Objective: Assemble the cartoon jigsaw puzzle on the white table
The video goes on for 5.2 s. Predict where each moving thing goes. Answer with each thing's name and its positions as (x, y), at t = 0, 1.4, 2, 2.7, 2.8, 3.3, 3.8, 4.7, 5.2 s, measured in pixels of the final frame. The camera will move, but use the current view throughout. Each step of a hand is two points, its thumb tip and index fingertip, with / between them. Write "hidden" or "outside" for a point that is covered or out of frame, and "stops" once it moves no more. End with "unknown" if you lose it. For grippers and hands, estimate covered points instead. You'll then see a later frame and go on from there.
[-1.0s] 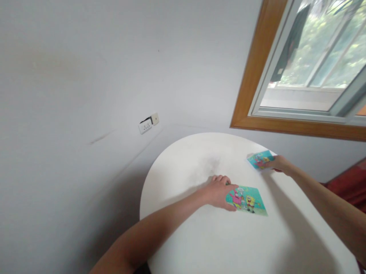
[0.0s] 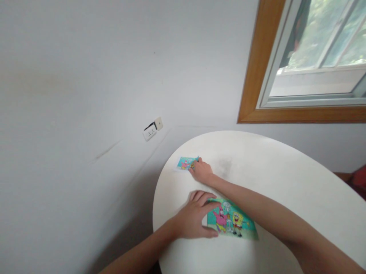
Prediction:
cartoon jigsaw puzzle pieces: (231, 218) (242, 202) (238, 194) (232, 197) (232, 197) (233, 194) (234, 190) (235, 190) (236, 186)
left hand: (218, 238)/(223, 205) (228, 212)/(239, 189) (237, 206)/(237, 182) (235, 200)/(238, 185) (235, 192)/(238, 183) (235, 174)/(236, 177) (230, 172)/(232, 172) (222, 196)/(225, 179) (227, 190)/(235, 184)
right hand: (190, 168)/(194, 166) (247, 200)/(244, 189) (245, 186)/(241, 182) (240, 185)/(236, 181) (239, 186)/(235, 180) (241, 180)/(236, 178) (247, 172)/(244, 172) (250, 170)/(245, 172) (244, 195)/(240, 183)

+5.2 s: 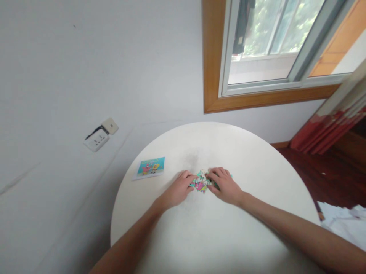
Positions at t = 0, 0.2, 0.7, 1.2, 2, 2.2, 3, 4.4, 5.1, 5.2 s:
left hand: (193, 188)/(201, 180) (189, 188)/(201, 178) (188, 185)/(194, 176) (189, 187)/(192, 182) (184, 186)/(189, 181) (181, 191)/(184, 187) (181, 186)/(182, 190) (200, 183)/(204, 177) (204, 186)/(204, 183) (203, 186)/(203, 183)
right hand: (209, 188)/(205, 178) (209, 177)/(208, 177) (201, 188)/(200, 180) (207, 184)/(202, 181) (195, 186)/(192, 184) (196, 187)/(193, 186) (194, 182)/(192, 184) (207, 175)/(205, 178) (209, 182)/(206, 182) (211, 178)/(206, 178)

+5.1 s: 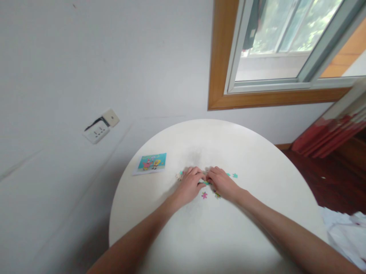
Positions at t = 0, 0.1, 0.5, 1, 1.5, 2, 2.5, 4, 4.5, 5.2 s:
left hand: (206, 185)/(206, 182) (205, 185)/(205, 182) (203, 184)/(207, 184) (199, 173)/(200, 177) (201, 178)/(207, 175) (209, 186)/(212, 186) (216, 200)/(219, 190) (210, 181)/(210, 179) (207, 179)/(205, 177) (211, 181)/(210, 186)
right hand: (212, 181)/(208, 181) (214, 177)/(209, 178) (211, 185)/(210, 185) (212, 175)/(206, 174) (219, 171)/(209, 166) (235, 192)/(229, 180) (225, 195)/(220, 191) (210, 181)/(211, 180) (221, 174)/(218, 174) (213, 183)/(213, 184)

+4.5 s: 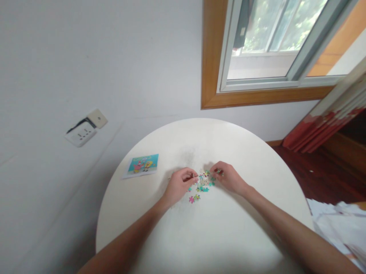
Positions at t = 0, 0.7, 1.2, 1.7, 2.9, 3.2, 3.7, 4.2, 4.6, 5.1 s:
left hand: (199, 180)/(197, 177) (203, 181)/(203, 186) (202, 181)/(202, 186) (196, 180)/(200, 180) (202, 195)/(201, 195) (205, 190)/(204, 195) (206, 192)/(204, 195) (196, 180)/(201, 180) (192, 180)/(193, 169) (183, 183)/(181, 170)
right hand: (213, 173)/(211, 174) (205, 183)/(205, 185) (202, 181)/(202, 183) (210, 175)/(209, 177) (207, 191)/(205, 196) (212, 192)/(211, 193) (207, 191)/(208, 191) (214, 176)/(211, 180) (214, 185)/(210, 180) (224, 185)/(224, 172)

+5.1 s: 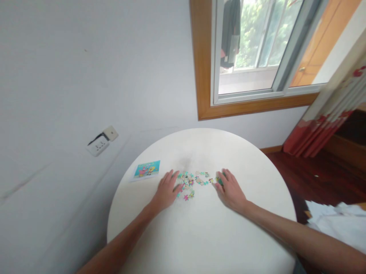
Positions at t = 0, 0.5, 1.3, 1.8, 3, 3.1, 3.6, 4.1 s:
cartoon jigsaw puzzle pieces: (195, 183) (188, 187) (176, 191) (167, 197) (154, 205) stops
left hand: (181, 184)/(180, 173) (178, 188)/(177, 176) (200, 201)/(203, 187) (159, 206)/(154, 189) (151, 217)/(147, 192) (143, 212)/(146, 200) (145, 215)/(147, 211) (148, 212)/(150, 212)
right hand: (216, 184)/(216, 173) (196, 177)/(195, 170) (186, 163)/(181, 166) (173, 180)/(170, 177) (149, 191)/(146, 187) (152, 194)/(146, 195) (153, 208)/(149, 210) (154, 203)/(151, 206)

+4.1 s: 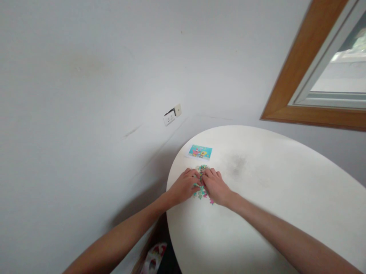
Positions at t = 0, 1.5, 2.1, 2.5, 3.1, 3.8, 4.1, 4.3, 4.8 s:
cartoon reference picture card: (200, 152) (200, 152) (200, 152) (200, 152) (202, 150) (239, 153) (269, 167) (302, 168) (330, 177)
cartoon jigsaw puzzle pieces: (202, 183) (197, 178) (203, 173) stops
left hand: (200, 188)/(201, 188) (196, 169)/(199, 162) (228, 173)/(230, 162) (247, 183)/(245, 168) (206, 148)/(201, 142) (229, 150)/(228, 147) (255, 170)/(253, 163) (247, 166)/(244, 160) (203, 147)/(204, 147)
right hand: (206, 183)/(202, 184) (194, 180)/(194, 161) (236, 168)/(232, 159) (258, 181)/(260, 170) (258, 182)/(258, 172) (260, 172)/(260, 164) (273, 168)/(275, 164) (310, 173)/(316, 168) (339, 180)/(347, 176)

